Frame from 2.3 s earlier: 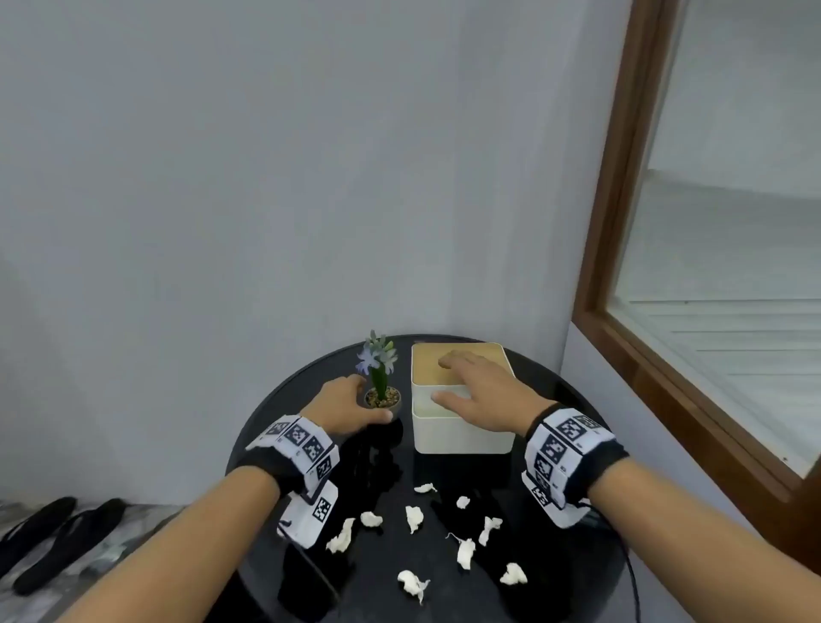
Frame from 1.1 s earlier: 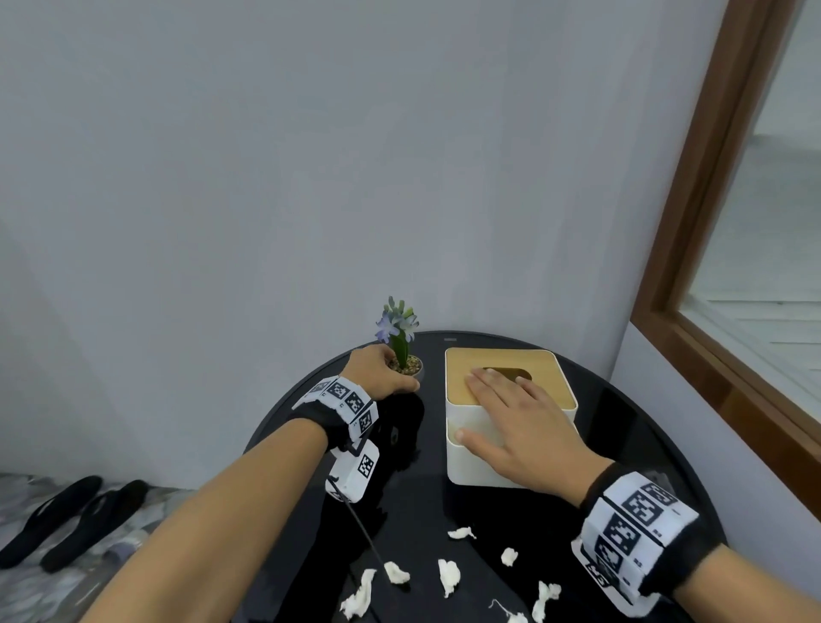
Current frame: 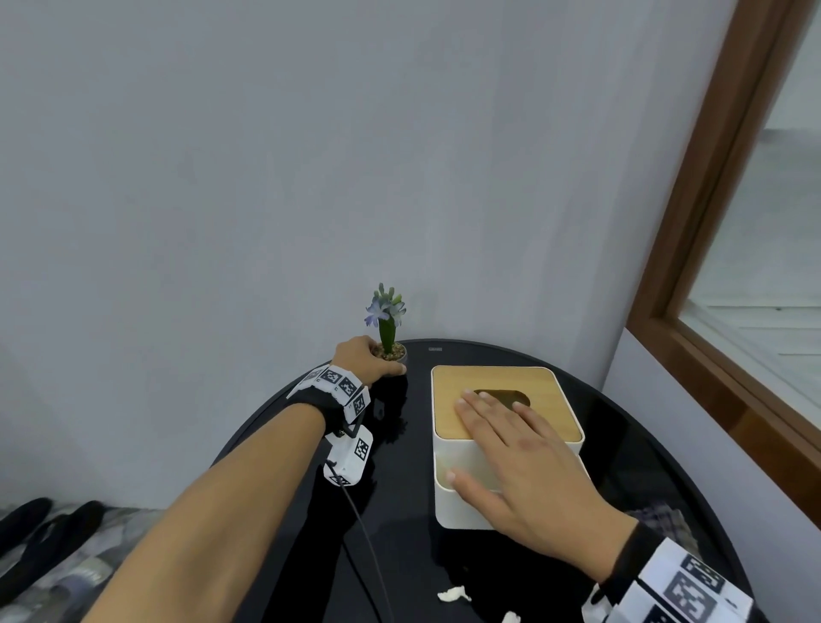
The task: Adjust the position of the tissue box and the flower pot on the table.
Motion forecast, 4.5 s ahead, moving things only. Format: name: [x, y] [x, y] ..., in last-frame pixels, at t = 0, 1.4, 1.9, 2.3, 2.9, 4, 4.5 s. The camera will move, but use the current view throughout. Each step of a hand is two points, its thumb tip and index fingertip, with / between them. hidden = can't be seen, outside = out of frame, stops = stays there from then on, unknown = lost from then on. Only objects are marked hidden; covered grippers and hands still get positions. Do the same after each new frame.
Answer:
white tissue box with wooden lid: [504, 443] [503, 449] [495, 407] [482, 371] [479, 357] stops
left hand: [409, 370]/[383, 360] [482, 505]/[454, 421] [473, 448]/[450, 391] [465, 402]/[444, 359] [461, 386]/[437, 341] [459, 429]/[423, 366] [423, 600]/[385, 490]
right hand: [452, 471]/[455, 402] [532, 509]/[556, 416] [520, 448]/[537, 384] [503, 400]/[518, 354] [497, 380]/[512, 339] [514, 431]/[522, 381] [560, 583]/[576, 480]

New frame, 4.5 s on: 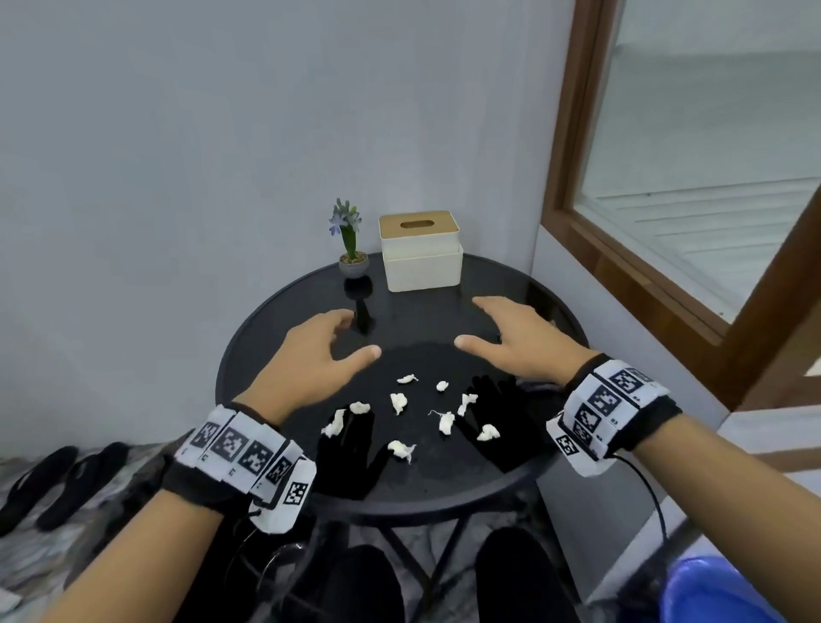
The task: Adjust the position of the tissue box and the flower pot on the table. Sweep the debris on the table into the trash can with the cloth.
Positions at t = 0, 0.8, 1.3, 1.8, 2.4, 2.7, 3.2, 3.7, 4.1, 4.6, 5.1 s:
gray checkered cloth: [531, 350] [529, 342] [501, 367] [438, 375] [478, 376] [452, 378] [535, 330] [529, 333] [524, 341] [517, 347] [460, 385]
crumpled white paper scrap: [441, 385] [441, 385] [441, 385] [416, 399] stops
crumpled white paper scrap: [467, 402] [467, 402] [467, 402] [446, 407] stops
crumpled white paper scrap: [488, 433] [488, 433] [488, 433] [452, 450] stops
left hand: [378, 347]/[352, 309] [363, 464]/[315, 402] [366, 468]/[318, 419] stops
right hand: [459, 338]/[476, 296] [517, 361]/[524, 337] [507, 386]/[503, 379] [460, 370]/[446, 378] [488, 389]/[488, 398] [476, 375]/[464, 380] [550, 332]/[547, 332] [520, 349]/[525, 326] [522, 354]/[523, 333] [519, 361]/[520, 337] [463, 401]/[462, 386]

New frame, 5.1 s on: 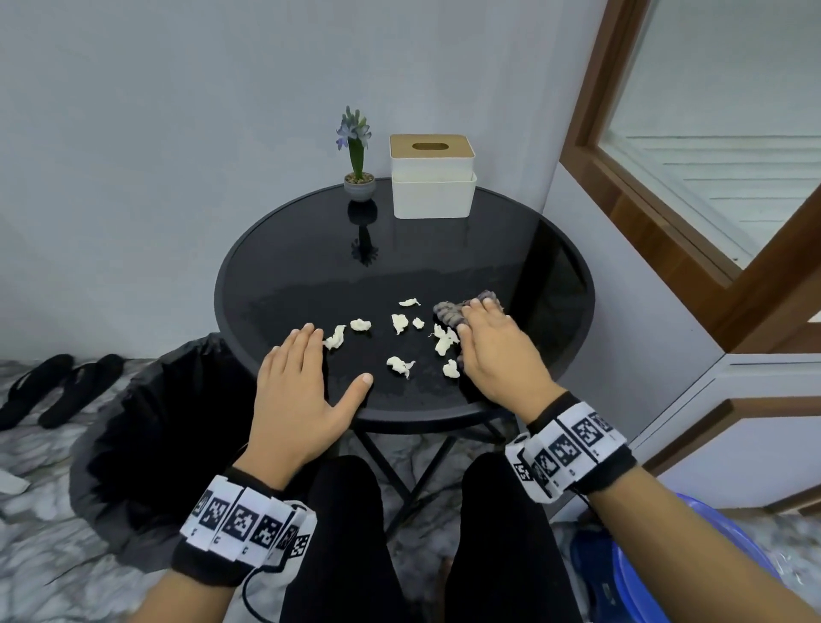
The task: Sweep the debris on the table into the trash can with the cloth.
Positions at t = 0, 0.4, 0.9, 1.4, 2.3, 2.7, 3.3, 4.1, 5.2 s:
gray checkered cloth: [463, 311] [417, 304] [398, 298] [430, 309] [405, 335] [324, 317] [368, 273] [286, 307] [207, 264]
crumpled white paper scrap: [443, 346] [416, 343] hidden hidden hidden hidden hidden hidden hidden
crumpled white paper scrap: [450, 369] [415, 373] [417, 372] [417, 372] hidden hidden hidden hidden hidden
crumpled white paper scrap: [400, 366] [400, 366] [400, 366] [400, 366] [382, 364] hidden hidden hidden hidden
left hand: [365, 378]/[318, 338] [364, 378]/[317, 338] [363, 377]/[315, 336] [363, 377]/[316, 334] [323, 385]/[286, 335] [307, 388]/[271, 329] [305, 388]/[265, 327] [247, 380]/[214, 337] [188, 405]/[162, 376]
right hand: [464, 326]/[464, 313] [432, 304]/[428, 315] [407, 300]/[406, 309] [448, 286]/[445, 313] [398, 360]/[416, 338] [314, 353]/[329, 318] [377, 266]/[379, 279] [284, 326]/[293, 325] [225, 249]/[227, 262]

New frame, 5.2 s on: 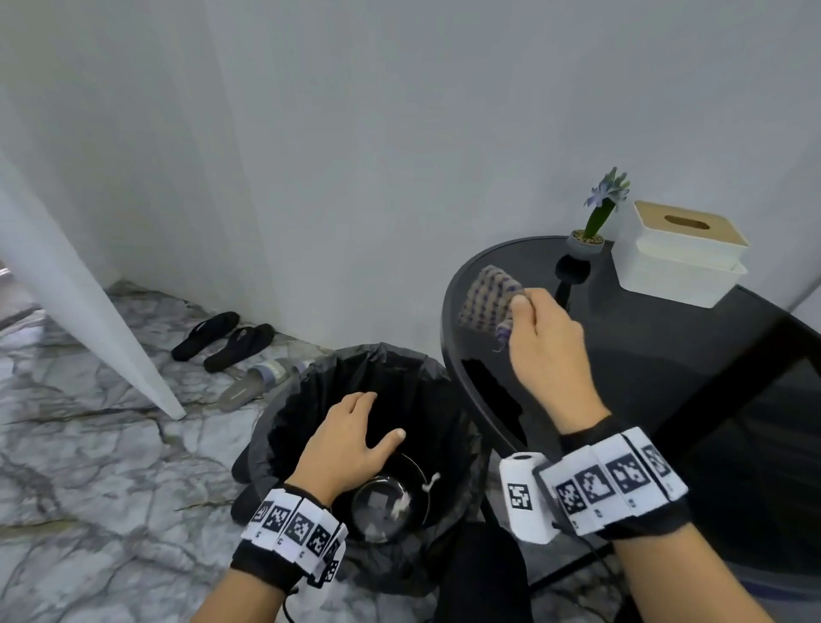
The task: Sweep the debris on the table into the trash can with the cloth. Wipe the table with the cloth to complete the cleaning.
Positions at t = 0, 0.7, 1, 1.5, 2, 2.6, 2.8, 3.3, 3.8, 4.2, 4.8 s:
gray checkered cloth: [491, 303] [462, 359] [486, 398] [541, 429] [562, 444] [669, 497] [719, 497] [603, 443] [587, 421] [529, 395] [481, 344]
left hand: [402, 426]/[375, 385] [433, 419]/[405, 372] [436, 416]/[409, 370] [476, 416]/[455, 368] [510, 423]/[492, 377] [528, 436]/[509, 390] [528, 438]/[510, 392] [526, 439]/[511, 393] [530, 445]/[510, 390] [530, 449]/[475, 366] [502, 426]/[462, 361]
right hand: [521, 296]/[507, 306] [466, 376]/[466, 354] [495, 425]/[488, 391] [547, 472]/[548, 439] [548, 486]/[566, 442] [685, 551]/[672, 490] [731, 545]/[718, 488] [619, 477]/[595, 423] [600, 453]/[584, 403] [538, 421]/[524, 377] [484, 360]/[479, 335]

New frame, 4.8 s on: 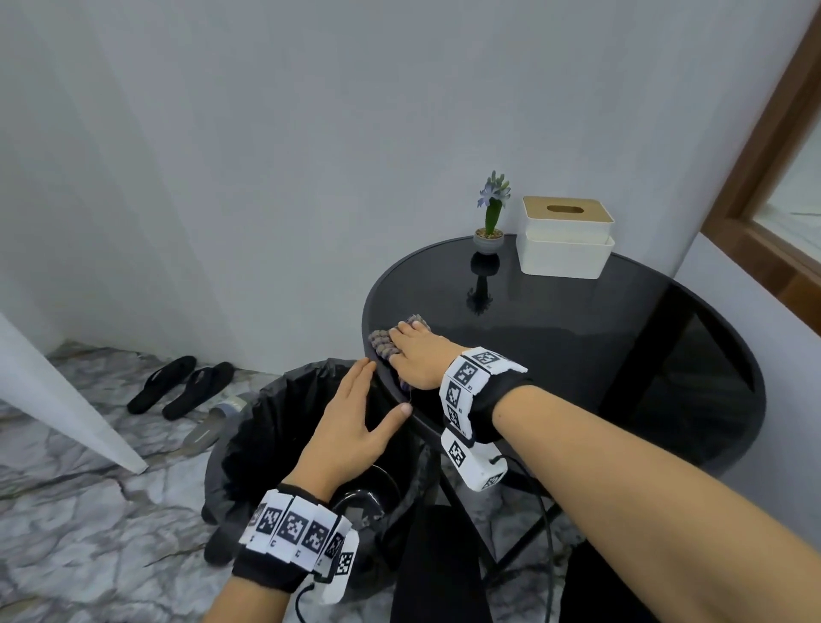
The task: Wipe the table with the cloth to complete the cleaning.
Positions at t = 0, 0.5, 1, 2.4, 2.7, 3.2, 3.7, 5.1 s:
gray checkered cloth: [395, 339] [402, 364] [419, 330] [482, 411] [492, 379] [519, 353] [476, 373] [591, 363]
left hand: [408, 404]/[374, 355] [412, 422]/[376, 354] [406, 404]/[377, 354] [398, 380]/[381, 351] [404, 381]/[382, 353] [411, 390]/[384, 353] [410, 390]/[386, 356] [499, 398]/[476, 362]
right hand: [397, 352]/[395, 332] [406, 387]/[398, 353] [414, 349]/[420, 325] [489, 443]/[471, 401] [488, 401]/[485, 366] [503, 367]/[517, 341] [464, 394]/[474, 359] [571, 379]/[584, 351]

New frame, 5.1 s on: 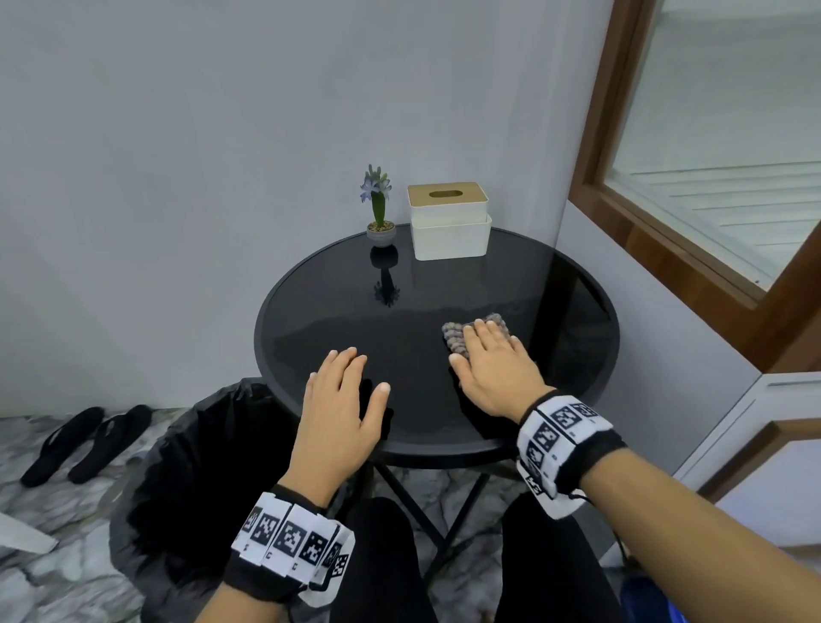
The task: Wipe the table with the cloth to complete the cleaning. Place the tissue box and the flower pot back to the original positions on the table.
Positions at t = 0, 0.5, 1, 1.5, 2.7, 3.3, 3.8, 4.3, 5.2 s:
gray checkered cloth: [472, 335] [483, 341] [506, 310] [455, 377] [560, 295] [561, 293] [561, 294] [560, 294] [589, 277]
left hand: [383, 387]/[364, 356] [396, 384]/[376, 357] [394, 387]/[374, 360] [393, 386]/[372, 358] [399, 392]/[376, 363] [404, 391]/[377, 363] [401, 389]/[375, 360] [402, 387]/[378, 358] [446, 298]/[419, 259]
right hand: [455, 354]/[468, 326] [480, 363]/[479, 331] [495, 327]/[501, 305] [455, 407]/[444, 368] [546, 313]/[554, 285] [546, 310]/[554, 283] [546, 312]/[556, 285] [546, 312]/[556, 287] [515, 298]/[525, 259]

